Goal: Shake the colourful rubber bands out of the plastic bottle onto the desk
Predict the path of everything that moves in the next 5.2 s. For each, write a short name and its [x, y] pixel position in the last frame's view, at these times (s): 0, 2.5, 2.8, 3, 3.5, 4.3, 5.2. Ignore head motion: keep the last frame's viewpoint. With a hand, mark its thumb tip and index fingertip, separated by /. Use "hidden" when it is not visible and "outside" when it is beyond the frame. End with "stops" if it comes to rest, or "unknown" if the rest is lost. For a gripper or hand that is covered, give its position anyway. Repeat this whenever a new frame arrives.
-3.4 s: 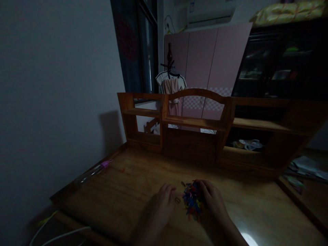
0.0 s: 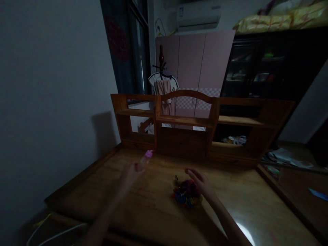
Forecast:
pile of colourful rubber bands: [187, 193] [197, 194] [196, 197] stops
small blue rubber band: hidden hidden hidden hidden hidden [186, 183] [170, 176]

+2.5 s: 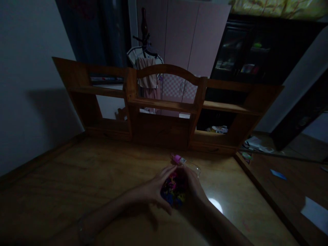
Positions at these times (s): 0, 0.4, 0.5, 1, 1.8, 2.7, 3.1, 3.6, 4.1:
small blue rubber band: hidden hidden hidden hidden [158, 180] [139, 172] [131, 169] stops
left hand: [169, 214]/[176, 167] [165, 164]/[166, 166] [168, 176]/[166, 175] [171, 209]/[173, 199] [158, 180]/[156, 179] [145, 165]/[144, 164] [176, 184]/[179, 181] [193, 190]/[192, 194] [192, 177]/[192, 176]

